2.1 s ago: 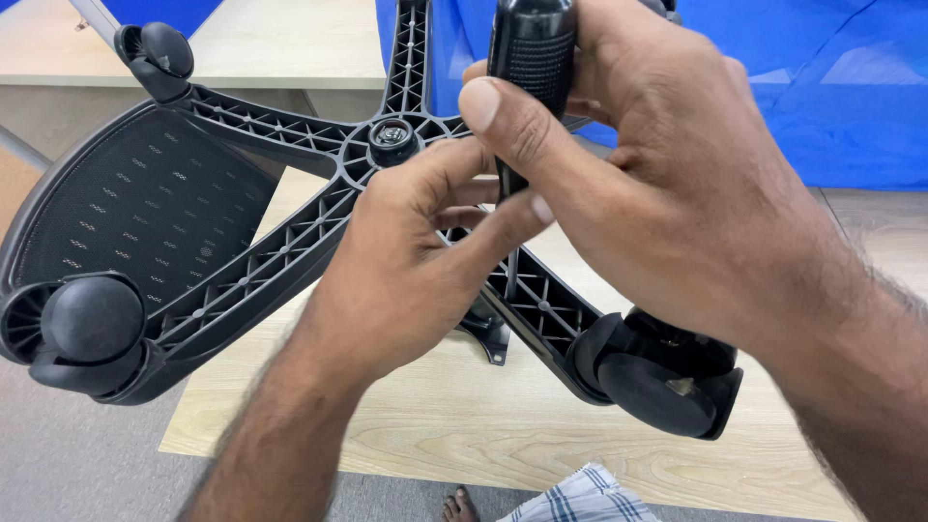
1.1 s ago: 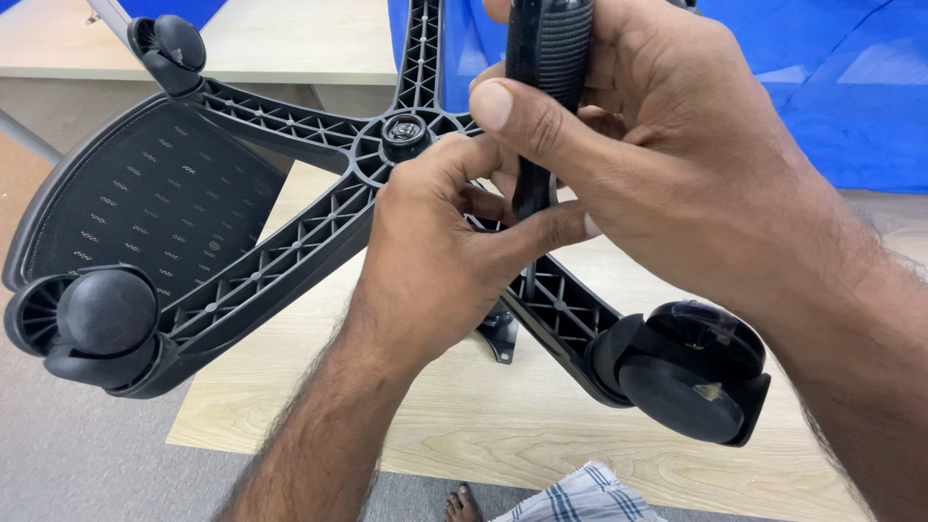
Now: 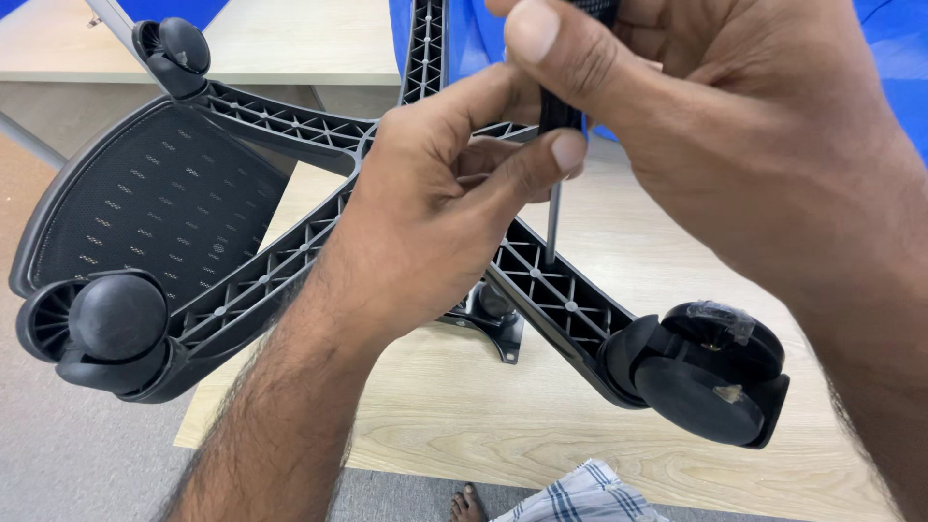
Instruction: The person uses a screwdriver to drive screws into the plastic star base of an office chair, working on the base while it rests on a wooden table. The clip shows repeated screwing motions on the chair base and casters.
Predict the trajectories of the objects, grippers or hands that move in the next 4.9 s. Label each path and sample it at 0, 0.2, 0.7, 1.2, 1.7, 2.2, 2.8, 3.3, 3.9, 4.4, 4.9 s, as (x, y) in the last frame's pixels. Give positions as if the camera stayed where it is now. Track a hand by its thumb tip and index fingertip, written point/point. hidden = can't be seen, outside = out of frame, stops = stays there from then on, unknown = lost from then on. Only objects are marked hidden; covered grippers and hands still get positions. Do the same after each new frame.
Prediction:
black-handled screwdriver: (563, 110) (569, 116) (572, 111) (567, 54) (562, 36) (560, 42) (527, 53) (563, 65) (566, 63) (594, 61) (566, 57)
left hand: (568, 149)/(578, 86) (578, 145)/(585, 94) (584, 148)/(584, 111) (598, 176)/(555, 178) (583, 187)/(566, 179) (569, 152)/(576, 118) (551, 174)/(536, 165) (573, 166)/(569, 158) (570, 182)/(531, 177) (584, 184)/(564, 160) (573, 200)/(530, 186)
right hand: (534, 33)/(526, 64) (551, 40)/(539, 75) (562, 31)/(535, 58) (540, 83)/(537, 53) (553, 62)/(536, 43) (538, 66)/outside (511, 81)/outside (540, 88)/(535, 55) (533, 78)/(546, 47) (529, 58)/(554, 85) (537, 77)/(542, 72)

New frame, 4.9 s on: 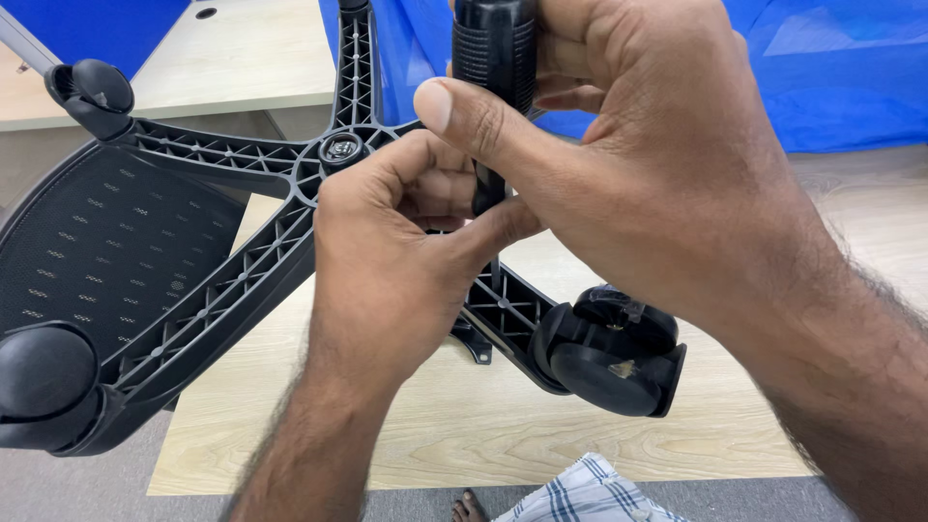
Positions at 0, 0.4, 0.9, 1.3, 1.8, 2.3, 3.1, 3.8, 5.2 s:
black-handled screwdriver: (496, 81) (487, 78) (495, 82) (513, 70) (517, 73) (507, 144) (506, 71) (509, 84) (496, 152)
left hand: (525, 212)/(485, 201) (518, 192)/(525, 168) (533, 199)/(537, 161) (524, 203)/(530, 144) (530, 203)/(534, 161) (513, 211)/(526, 174) (546, 198)/(497, 192) (536, 202)/(529, 168) (528, 209)/(495, 201)
right hand: (456, 109)/(467, 101) (468, 101)/(458, 110) (456, 110)/(462, 86) (510, 101)/(485, 28) (473, 94)/(496, 118) (495, 98)/(474, 47) (467, 87)/(481, 69) (480, 122)/(476, 94) (512, 93)/(507, 122)

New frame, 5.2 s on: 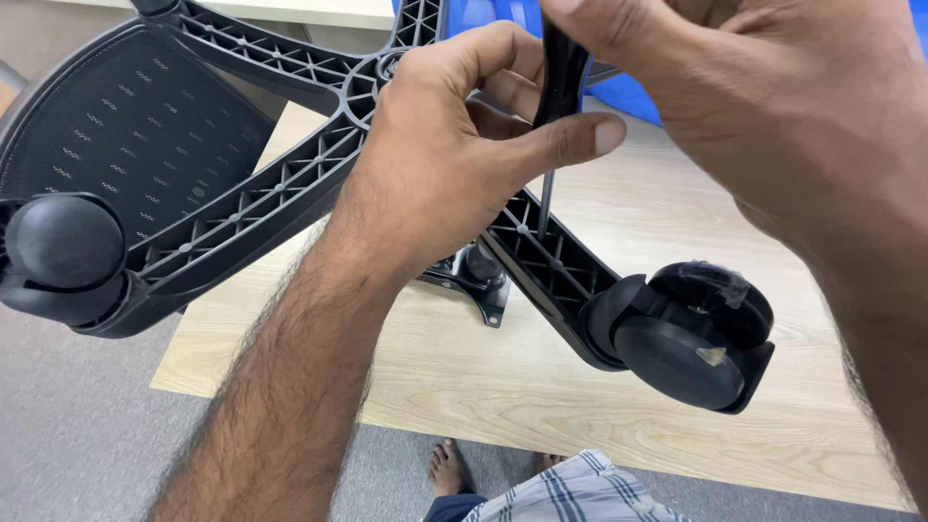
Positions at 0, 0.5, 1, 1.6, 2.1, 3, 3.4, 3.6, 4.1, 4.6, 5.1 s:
black-handled screwdriver: (563, 75) (567, 45) (510, 18) (580, 4) outside (553, 70) outside (559, 11) outside (539, 61) (521, 66)
left hand: (583, 149)/(544, 140) (603, 70)/(604, 30) (553, 135)/(530, 116) (582, 140)/(569, 114) (598, 147)/(549, 137) (571, 130)/(574, 101) (564, 132)/(575, 124) (572, 134)/(558, 117) (578, 138)/(549, 114) (556, 149)/(542, 112) (532, 131)/(531, 107)
right hand: outside/(585, 37) outside/(579, 55) (503, 42)/outside (518, 6)/(510, 4) outside outside (507, 6)/(476, 34) (492, 5)/(508, 21) outside outside/(507, 3) outside/(525, 30)

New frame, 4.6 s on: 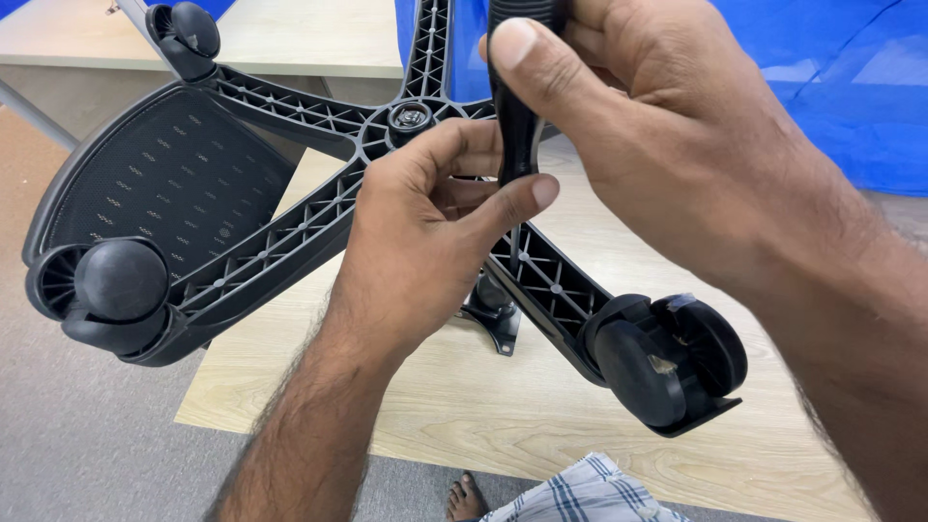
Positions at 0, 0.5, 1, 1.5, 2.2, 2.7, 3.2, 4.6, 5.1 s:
black-handled screwdriver: (518, 113) (505, 115) (520, 33) (534, 37) (515, 67) (522, 65) (522, 66) (540, 56) (542, 62)
left hand: (539, 184)/(528, 151) (518, 168)/(519, 147) (536, 171)/(536, 141) (535, 166)/(547, 126) (509, 175)/(509, 161) (530, 163)/(527, 158) (528, 182)/(527, 162) (541, 186)/(548, 146) (552, 178)/(551, 140)
right hand: (509, 33)/(486, 71) (513, 49)/(506, 88) (503, 44)/(510, 78) (515, 42)/(517, 72) (475, 90)/(471, 27) (481, 87)/(478, 59) (494, 76)/(489, 20) (512, 74)/(503, 68) (553, 82)/outside

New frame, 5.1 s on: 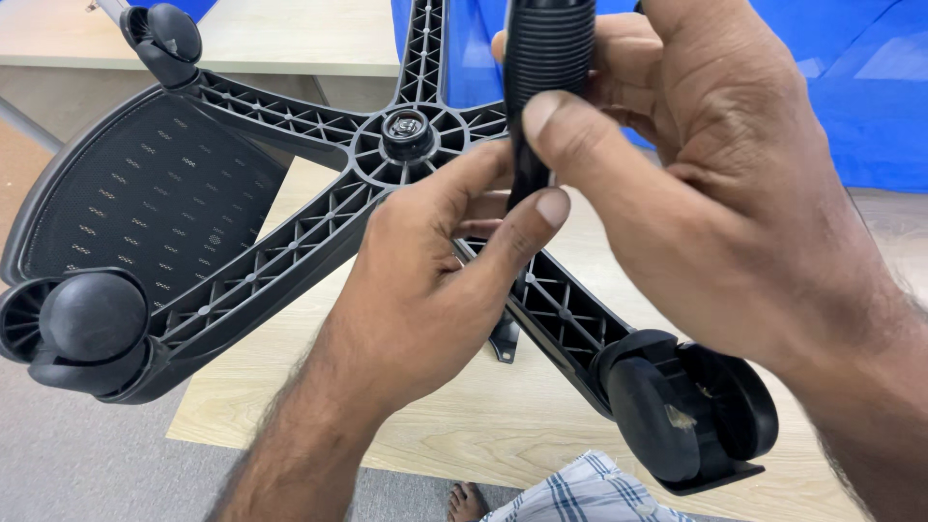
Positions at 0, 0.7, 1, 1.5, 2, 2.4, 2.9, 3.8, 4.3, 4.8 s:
black-handled screwdriver: (542, 87) (542, 82) (549, 74) (568, 71) (552, 69) (564, 69) (566, 79) (564, 91) (551, 98) (559, 88)
left hand: (554, 210)/(551, 165) (545, 191)/(549, 167) (563, 193)/(569, 168) (573, 183)/(574, 160) (574, 205)/(535, 183) (586, 201)/(566, 158) (570, 195)/(579, 185) (607, 194)/(568, 159) (601, 199)/(556, 175) (583, 201)/(561, 150)
right hand: (555, 113)/outside (506, 127)/outside (518, 88)/(514, 24) (519, 86)/(518, 64) (514, 116)/(539, 82) (515, 113)/(542, 52) (536, 114)/outside (525, 123)/(529, 77) (526, 107)/(526, 60) (535, 113)/(534, 27)

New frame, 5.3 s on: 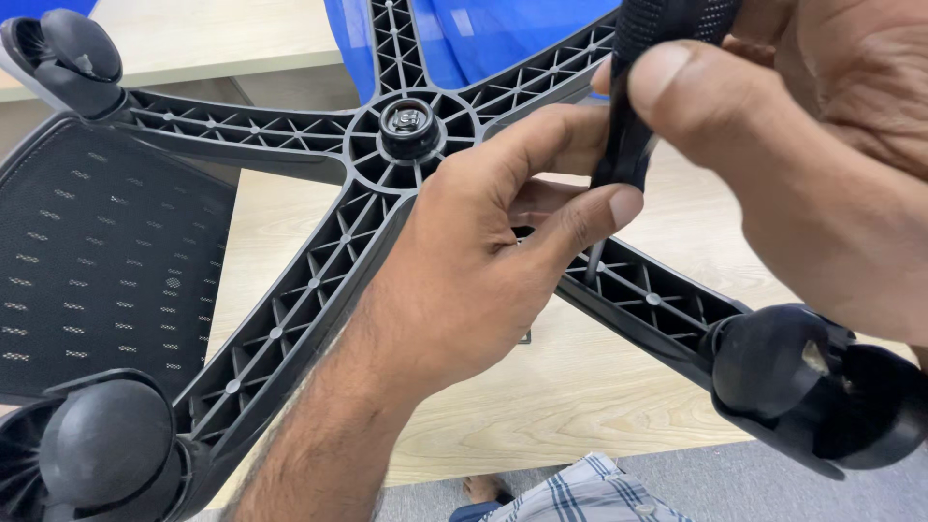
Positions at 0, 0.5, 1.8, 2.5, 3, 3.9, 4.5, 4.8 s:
black-handled screwdriver: (629, 125) (636, 78) (605, 101) (648, 74) (627, 76) (635, 82) (651, 84) (639, 88)
left hand: (621, 207)/(623, 151) (625, 219)/(620, 158) (643, 237)/(583, 210) (674, 190)/(655, 126) (663, 199)/(625, 156) (626, 209)/(610, 131) (650, 215)/(630, 189) (648, 208)/(637, 179)
right hand: (638, 101)/(645, 51) (599, 112)/outside (571, 140)/outside (590, 125)/outside (616, 120)/outside (584, 143)/outside (599, 121)/outside (616, 130)/(602, 13)

